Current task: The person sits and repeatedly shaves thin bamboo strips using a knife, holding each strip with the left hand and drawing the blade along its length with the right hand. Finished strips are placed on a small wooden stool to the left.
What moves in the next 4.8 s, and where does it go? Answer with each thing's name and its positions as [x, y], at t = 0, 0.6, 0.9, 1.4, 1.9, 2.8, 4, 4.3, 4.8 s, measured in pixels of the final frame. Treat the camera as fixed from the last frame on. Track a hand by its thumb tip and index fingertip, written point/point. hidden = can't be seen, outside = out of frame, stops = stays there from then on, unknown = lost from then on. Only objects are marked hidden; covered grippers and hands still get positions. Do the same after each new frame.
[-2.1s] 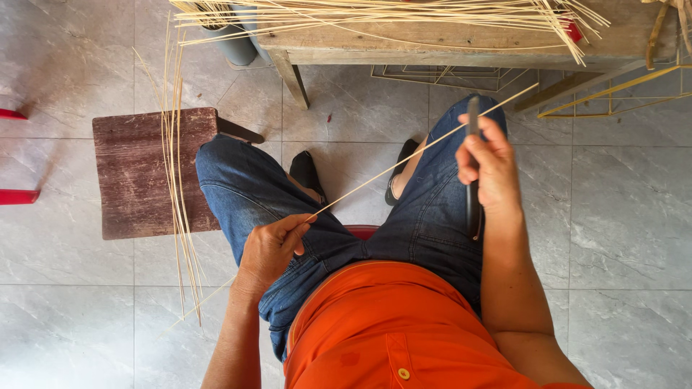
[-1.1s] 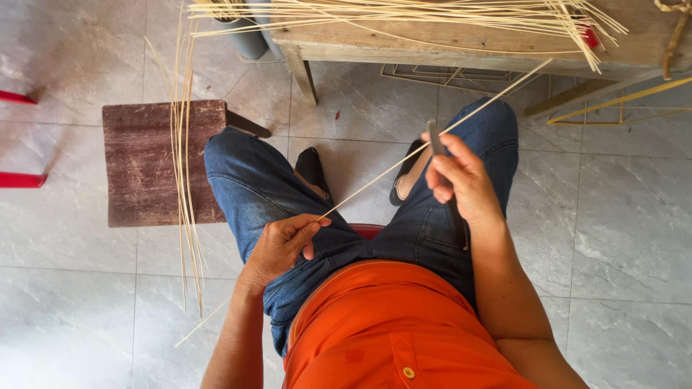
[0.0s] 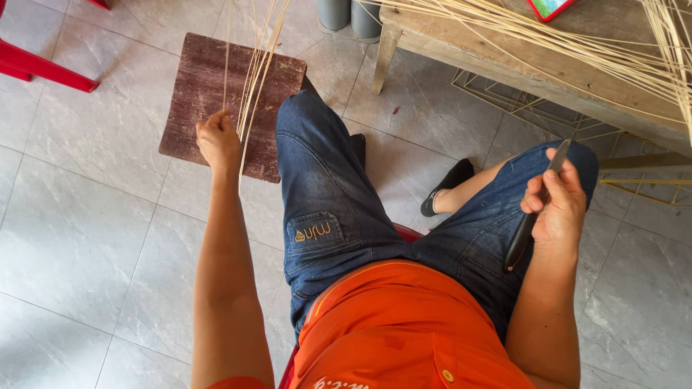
knife with dark handle: [537, 205] [507, 201] [483, 197] [473, 192] [470, 188] [469, 191] [454, 201] [482, 197] [553, 207]
thin bamboo strip: [225, 99] [246, 95] hidden hidden hidden hidden hidden hidden hidden
thin bamboo strip: [508, 54] [508, 54] [508, 54] [508, 54] [505, 44] [536, 32] [439, 177] [430, 189] [416, 195]
left hand: [225, 118]/[226, 113] [239, 118]/[228, 106] [331, 57]/[329, 44] [489, 52]/[512, 28] [489, 59]/[498, 43] [551, 38]/[566, 34] [424, 187]/[421, 181] [414, 197]/[414, 191] [380, 209]/[382, 203]
right hand: [550, 170]/[552, 152] [517, 166]/[507, 152] [487, 165]/[481, 150] [472, 163]/[461, 151] [470, 159]/[458, 147] [470, 156]/[458, 147] [446, 194]/[440, 165] [480, 182]/[481, 154] [564, 177]/[574, 151]

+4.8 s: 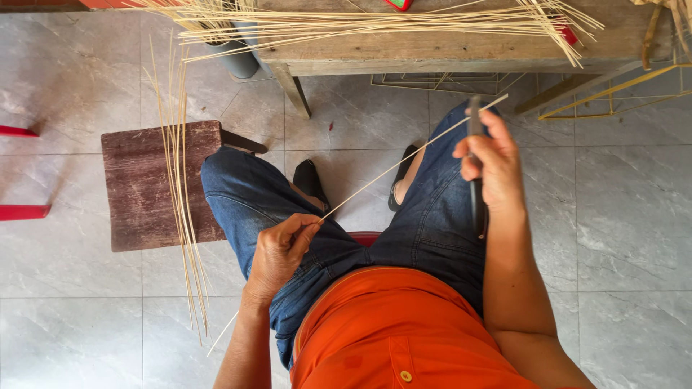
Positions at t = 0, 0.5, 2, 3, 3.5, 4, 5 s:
knife with dark handle: [476, 168] [410, 200] [409, 193] [522, 158] [395, 191] [483, 168] [414, 184]
thin bamboo strip: [344, 202] [358, 183] [385, 164] [312, 191] [355, 190] [346, 204] [370, 180]
left hand: [318, 226]/[319, 220] [343, 204]/[344, 198] [368, 211]/[355, 166] [301, 219]/[310, 202] [341, 208]/[352, 200] [313, 232]/[325, 228] [342, 212]/[350, 200]
right hand: [473, 138]/[473, 113] [407, 192]/[392, 155] [399, 180]/[382, 157] [531, 119]/[534, 91] [388, 184]/[375, 160] [478, 138]/[470, 117] [404, 174]/[392, 152]

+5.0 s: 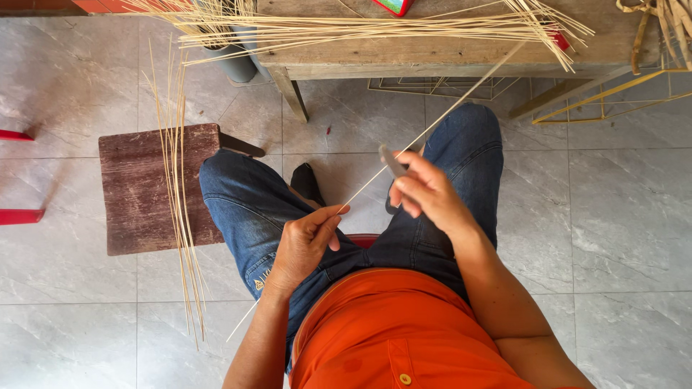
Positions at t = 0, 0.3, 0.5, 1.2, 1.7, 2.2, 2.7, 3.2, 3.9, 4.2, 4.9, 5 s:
knife with dark handle: [409, 189] [466, 176] [496, 170] [380, 203] [452, 178] [512, 167] [389, 196] [483, 178] [422, 211] [393, 220] [400, 213] [398, 216]
thin bamboo strip: [365, 186] [356, 197] [339, 203] [361, 184] [359, 193] [304, 206] [359, 189] [332, 201] [8, 161] [299, 178] [391, 155] [377, 166]
left hand: [338, 218]/[346, 206] [322, 227]/[329, 217] [308, 230]/[315, 222] [345, 209]/[354, 201] [326, 223]/[335, 216] [299, 218]/[308, 210] [347, 204]/[356, 195] [309, 221]/[319, 215] [41, 188]/[35, 182] [305, 182]/[301, 174] [345, 193]/[344, 173] [348, 193]/[350, 173]
right hand: [399, 180]/[387, 158] [457, 150]/[450, 130] [493, 139]/[491, 118] [374, 202]/[358, 176] [442, 154]/[431, 136] [516, 133]/[517, 110] [383, 192]/[367, 171] [483, 145]/[479, 125] [409, 195]/[386, 176] [380, 208]/[358, 171] [385, 191]/[367, 168] [381, 194]/[366, 169]

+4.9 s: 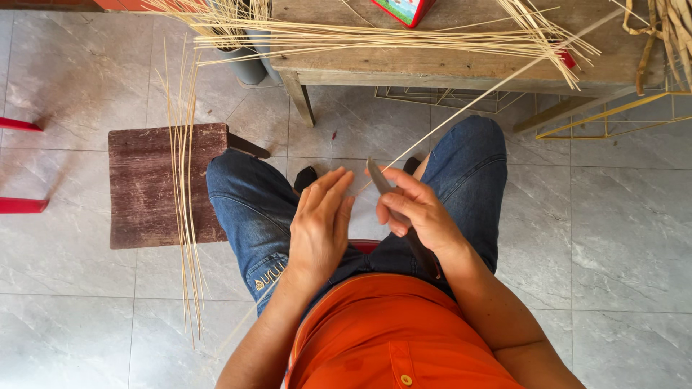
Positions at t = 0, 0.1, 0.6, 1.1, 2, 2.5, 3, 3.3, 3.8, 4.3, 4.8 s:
knife with dark handle: [402, 218] [400, 221] [447, 189] [506, 176] [425, 195] [501, 178] [384, 207] [408, 196] [478, 180] [420, 204] [436, 193]
thin bamboo strip: [395, 161] [381, 172] [359, 197] [332, 212] [363, 186] [331, 205] [367, 180] [370, 179] [334, 199] [350, 182] [357, 190]
left hand: [349, 197]/[349, 177] [351, 197]/[354, 178] [324, 228]/[335, 229] [293, 241]/[305, 239] [327, 220]/[332, 210] [295, 231]/[302, 225] [342, 207]/[349, 199] [336, 211]/[342, 204] [295, 225]/[300, 219] [323, 210]/[330, 203] [324, 218]/[330, 211]
right hand: [387, 196]/[370, 173] [384, 199]/[370, 174] [438, 161]/[430, 141] [514, 140]/[514, 117] [409, 172]/[399, 150] [506, 143]/[508, 119] [379, 206]/[365, 176] [397, 183]/[386, 160] [475, 150]/[472, 129] [403, 191]/[392, 160] [422, 166]/[410, 149]

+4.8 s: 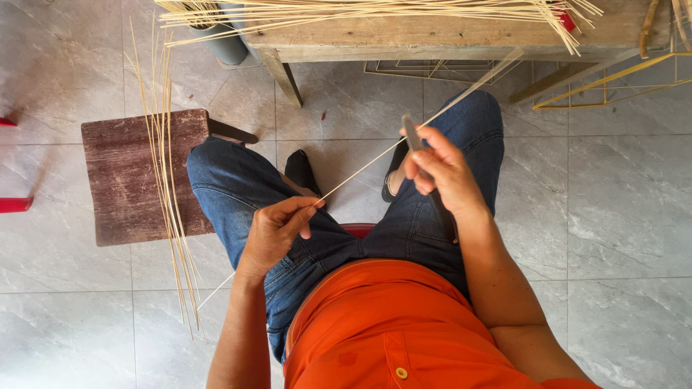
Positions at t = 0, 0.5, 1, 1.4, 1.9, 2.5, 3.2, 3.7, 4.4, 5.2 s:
knife with dark handle: [429, 179] [480, 168] [482, 163] [478, 166] [459, 161] [436, 155] [430, 151] stops
thin bamboo strip: [348, 179] [309, 199] [125, 162] [162, 156] hidden hidden hidden hidden hidden hidden
thin bamboo strip: hidden hidden hidden hidden hidden hidden [354, 15] outside outside outside
left hand: [314, 209]/[320, 202] [284, 218]/[291, 211] [130, 172]/[128, 166] [165, 177]/[159, 171] [156, 127]/[153, 126] [311, 14]/[312, 8] [318, 5]/[317, 8] outside outside outside
right hand: [415, 152]/[402, 134] [480, 131]/[481, 108] [486, 129]/[483, 113] [480, 130]/[476, 112] [456, 128]/[445, 114] [424, 125]/[406, 116] [417, 121]/[397, 114] stops

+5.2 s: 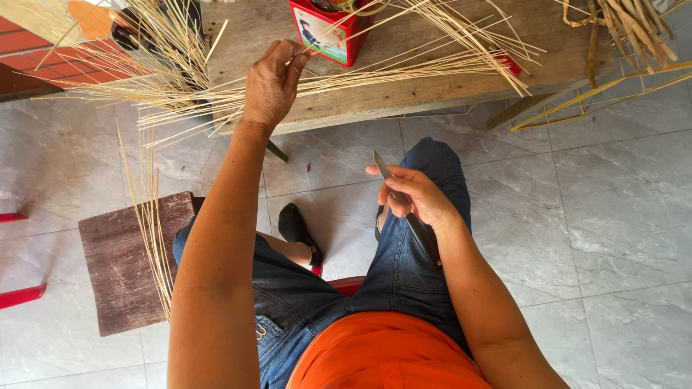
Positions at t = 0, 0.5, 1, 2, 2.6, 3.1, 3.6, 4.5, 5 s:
knife with dark handle: [407, 207] [407, 207] [408, 208] [381, 132] [391, 125] [392, 126] [391, 129] [361, 163] [367, 154]
thin bamboo strip: [335, 27] [341, 40] [344, 65] [364, 100] [305, 53] hidden hidden [279, 92] [279, 99]
left hand: [306, 56]/[301, 59] [308, 68]/[316, 49] [311, 93]/[311, 91] [319, 110]/[324, 98] [247, 55]/[256, 55] unknown
right hand: [389, 179]/[371, 171] [390, 179]/[372, 170] [392, 177]/[374, 169] [363, 100]/[360, 69] [378, 93]/[371, 74] [379, 92]/[371, 74] [378, 96]/[370, 82] [327, 151]/[326, 159] [335, 140]/[332, 145]

